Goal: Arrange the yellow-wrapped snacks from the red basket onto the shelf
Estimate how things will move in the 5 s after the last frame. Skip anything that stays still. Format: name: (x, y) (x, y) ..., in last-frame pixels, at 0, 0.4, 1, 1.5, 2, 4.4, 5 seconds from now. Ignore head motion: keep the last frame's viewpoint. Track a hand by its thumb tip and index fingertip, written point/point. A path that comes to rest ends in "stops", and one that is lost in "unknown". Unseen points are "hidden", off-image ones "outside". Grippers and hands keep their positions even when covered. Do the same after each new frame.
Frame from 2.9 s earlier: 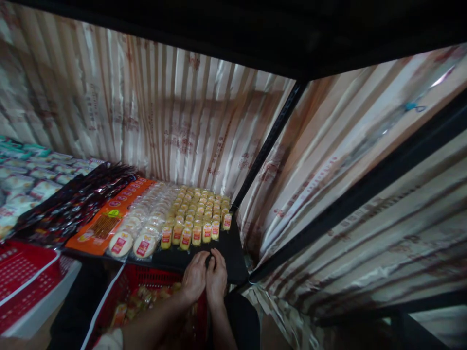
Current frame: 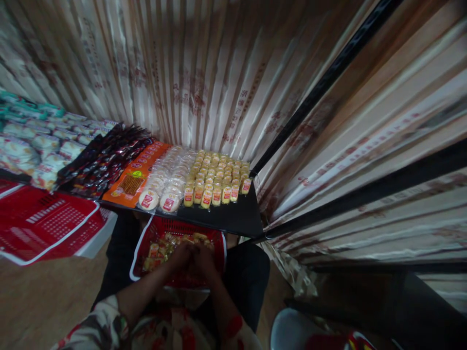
yellow-wrapped snack with red label: hidden (195, 246) (204, 248) (221, 238) (233, 221) (246, 191) (244, 190)
left hand: (195, 252)/(199, 253) (195, 251)/(197, 246) (205, 239)/(202, 242) (219, 236)/(218, 232) (227, 221)/(229, 218) (240, 208)/(239, 203) (239, 209)/(239, 204)
right hand: (196, 251)/(190, 249) (197, 246)/(195, 241) (205, 243)/(204, 239) (223, 235)/(220, 230) (232, 227)/(233, 216) (246, 194)/(248, 189) (245, 191)/(249, 186)

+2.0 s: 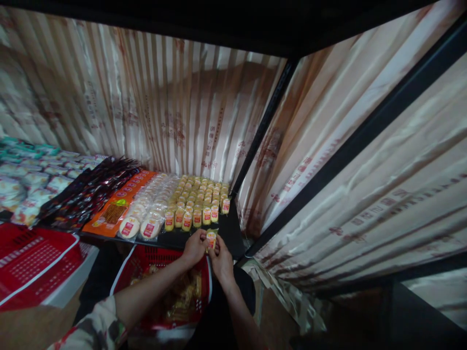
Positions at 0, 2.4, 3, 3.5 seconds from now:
yellow-wrapped snack with red label: (211, 240) (225, 210) stops
left hand: (206, 241)/(207, 237) (218, 227)/(219, 222) (217, 228)/(219, 223) (215, 230)/(218, 224)
right hand: (210, 246)/(212, 235) (224, 213)/(228, 208) (223, 210)/(228, 205) (222, 210)/(224, 204)

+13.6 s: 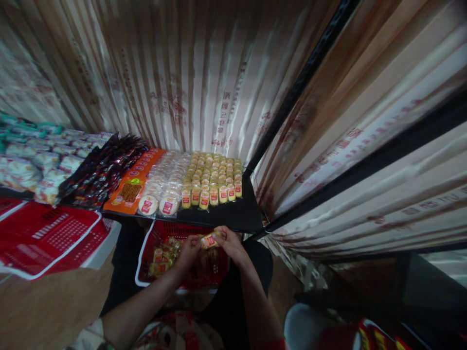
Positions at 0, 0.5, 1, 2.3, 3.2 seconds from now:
yellow-wrapped snack with red label: (210, 240) (209, 236) (216, 223) (214, 202) (215, 203)
left hand: (204, 241)/(200, 240) (204, 230)/(201, 231) (213, 218)/(215, 210) (211, 220)/(217, 209) (208, 223)/(216, 215)
right hand: (212, 235)/(215, 234) (217, 234)/(218, 232) (217, 229)/(215, 221) (218, 208)/(218, 201) (218, 213)/(220, 206)

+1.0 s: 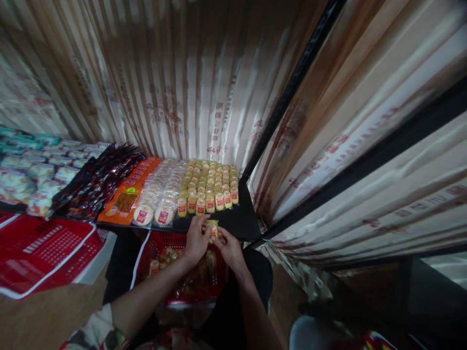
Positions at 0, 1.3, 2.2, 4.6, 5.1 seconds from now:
yellow-wrapped snack with red label: (212, 231) (211, 209) stops
right hand: (212, 238)/(211, 229) (214, 216)/(214, 209) (213, 221)/(216, 213) unknown

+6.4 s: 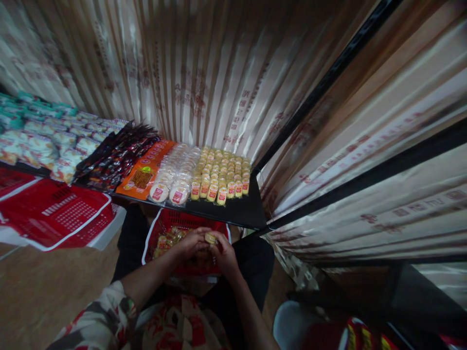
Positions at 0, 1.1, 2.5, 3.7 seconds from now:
yellow-wrapped snack with red label: (211, 240) (223, 232) (239, 213) (234, 196)
right hand: (213, 245)/(209, 236) (225, 245)/(221, 238) (235, 216)/(237, 211) (232, 199)/(236, 194)

